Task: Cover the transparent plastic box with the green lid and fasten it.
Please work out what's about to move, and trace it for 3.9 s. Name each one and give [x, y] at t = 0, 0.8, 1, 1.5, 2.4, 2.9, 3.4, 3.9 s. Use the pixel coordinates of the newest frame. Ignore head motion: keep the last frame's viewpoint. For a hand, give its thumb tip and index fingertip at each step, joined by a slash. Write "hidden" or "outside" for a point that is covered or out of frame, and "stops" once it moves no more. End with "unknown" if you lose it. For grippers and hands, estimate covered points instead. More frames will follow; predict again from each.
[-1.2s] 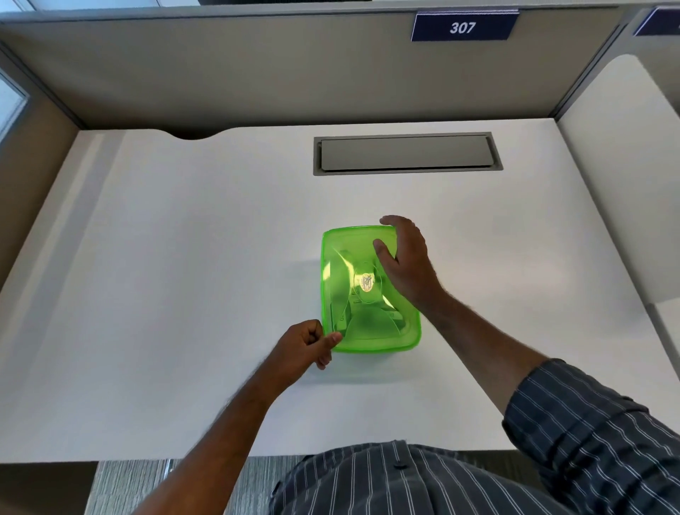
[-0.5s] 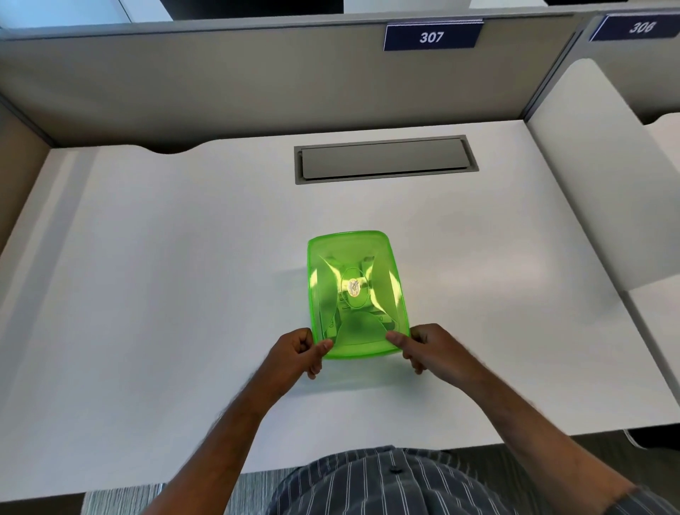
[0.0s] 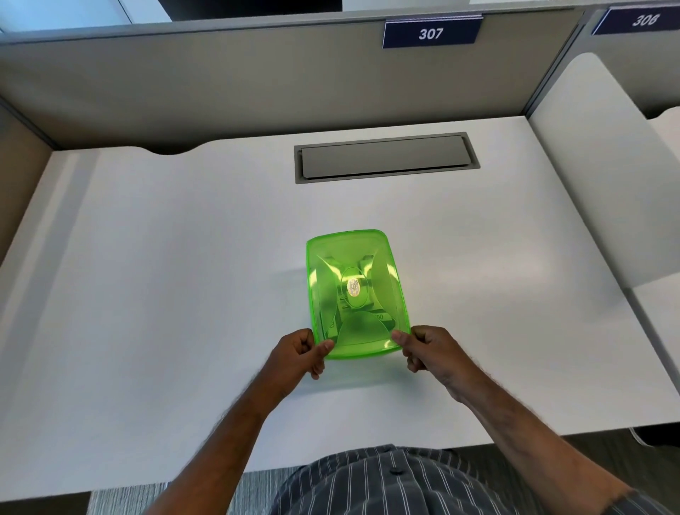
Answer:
transparent plastic box with green lid: [357, 294] [356, 293] [358, 294] [357, 296] [364, 312] [363, 302] [352, 246] [341, 191]
left hand: [331, 344]/[316, 357] [311, 269]/[302, 261] [331, 249]/[325, 231] [327, 254]/[317, 242] [317, 315]/[298, 304] [317, 306]/[298, 298] [309, 246]/[290, 240] [302, 193]/[286, 191]
right hand: [393, 335]/[411, 357] [396, 332]/[408, 356] [396, 333]/[408, 357] [408, 317]/[419, 336] [418, 292]/[418, 291] [418, 279]/[424, 291] [402, 229]/[409, 236] [388, 182]/[390, 187]

